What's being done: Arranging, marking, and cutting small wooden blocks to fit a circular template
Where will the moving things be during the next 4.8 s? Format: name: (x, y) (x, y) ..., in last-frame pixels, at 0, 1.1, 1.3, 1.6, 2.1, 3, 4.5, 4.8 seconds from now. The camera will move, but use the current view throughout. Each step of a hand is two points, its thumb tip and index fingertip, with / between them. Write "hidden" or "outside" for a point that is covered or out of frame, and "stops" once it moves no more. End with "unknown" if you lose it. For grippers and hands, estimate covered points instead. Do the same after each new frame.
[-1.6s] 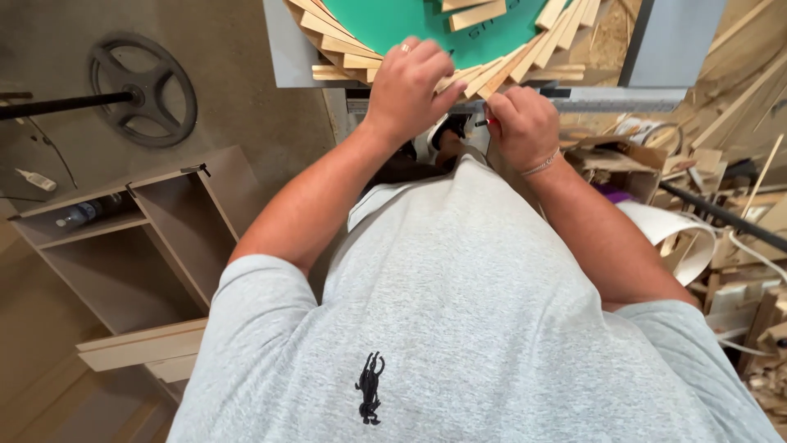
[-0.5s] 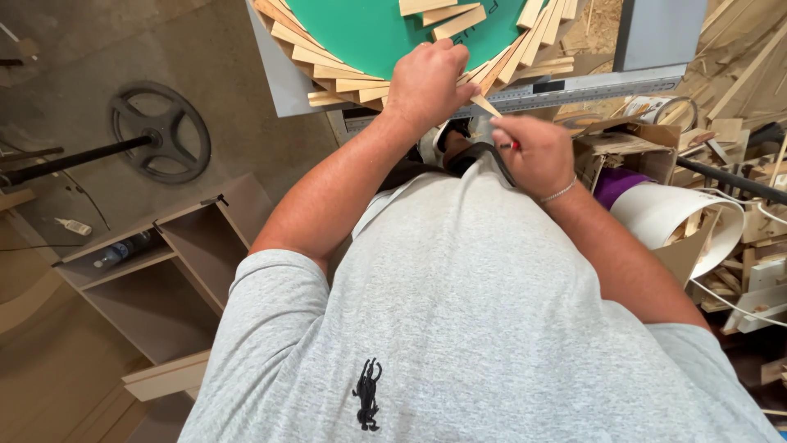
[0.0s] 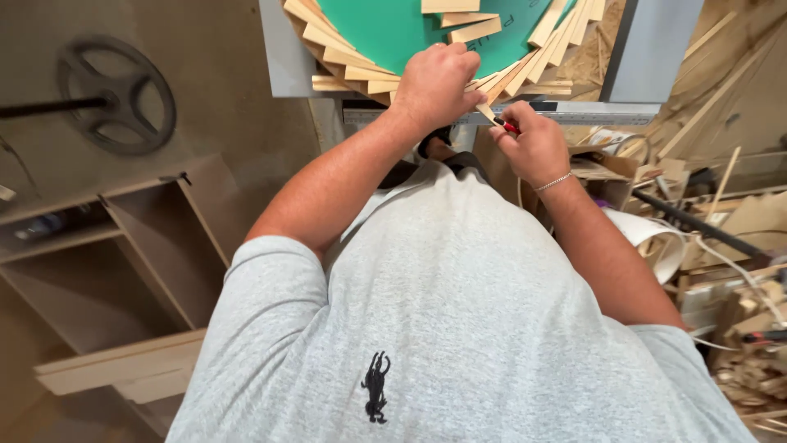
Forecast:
red pencil: (508, 126) (488, 55) (504, 24) stops
left hand: (484, 98)/(463, 82) (367, 101)/(358, 114) (380, 103)/(372, 114) (412, 104)/(399, 109) (417, 103)/(426, 69) (427, 96)/(419, 60) (448, 124)/(432, 90) (436, 233)/(433, 212)
right hand: (496, 132)/(506, 123) (502, 43)/(503, 47) (523, 40)/(524, 38) (527, 146)/(531, 150) (490, 282)/(491, 282) (461, 328)/(458, 333) (445, 369)/(439, 367) (487, 352)/(487, 346)

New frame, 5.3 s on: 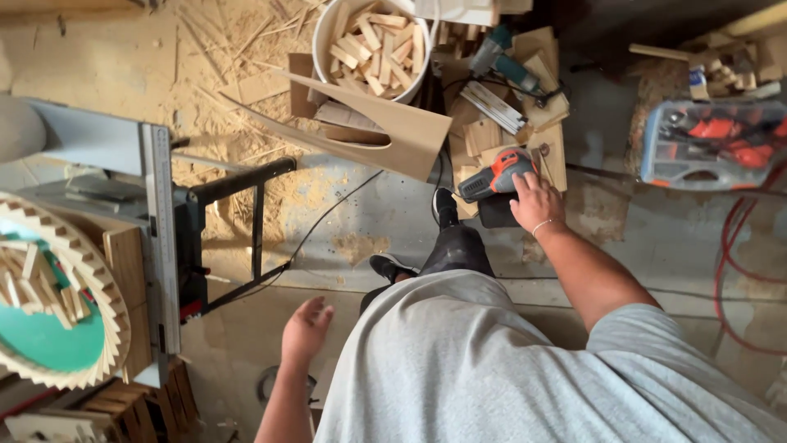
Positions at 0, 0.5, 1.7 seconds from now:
left hand: (331, 310)/(324, 302) (340, 365)/(335, 362) (274, 376)/(277, 372)
right hand: (513, 205)/(516, 177) (504, 193)/(498, 168) (229, 322)/(235, 315)

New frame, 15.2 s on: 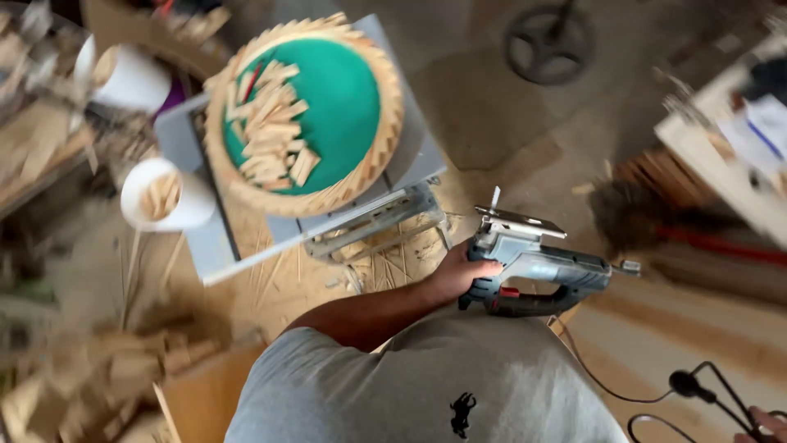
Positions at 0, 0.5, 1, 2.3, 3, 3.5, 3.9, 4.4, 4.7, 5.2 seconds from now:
corded blue-grey jigsaw: (536, 266) (533, 123) outside outside outside outside outside (184, 90) (197, 116) (184, 111)
left hand: (502, 263)/(491, 258) (517, 152)/(499, 133) (482, 29)/(459, 25) outside outside outside (176, 1)/(187, 11) (179, 84)/(199, 119) (209, 121)/(210, 151) (195, 111)/(191, 134)

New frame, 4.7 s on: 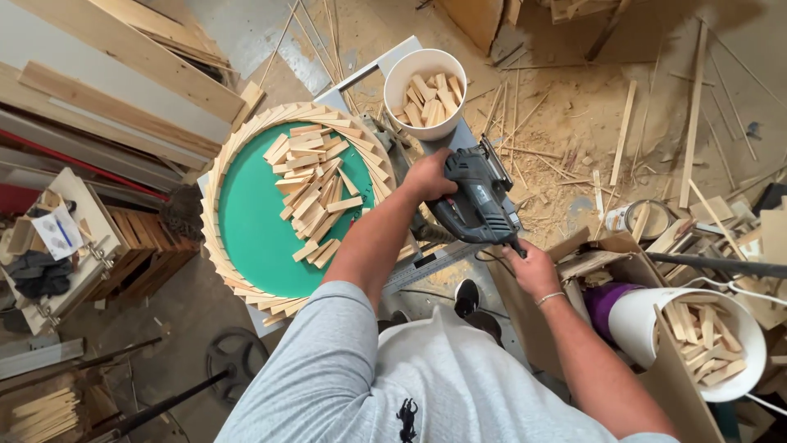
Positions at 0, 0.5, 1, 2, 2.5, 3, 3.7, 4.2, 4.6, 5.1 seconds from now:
left hand: (453, 188)/(452, 156) (451, 185)/(440, 150) (418, 271)/(412, 264) outside outside (199, 435)/(232, 410) (324, 301)/(320, 293) (350, 276)/(343, 277) (330, 277)/(330, 277) (287, 303)/(266, 286)
right hand: (504, 249)/(507, 245) (500, 249)/(512, 235) (537, 273)/(528, 277) outside unknown

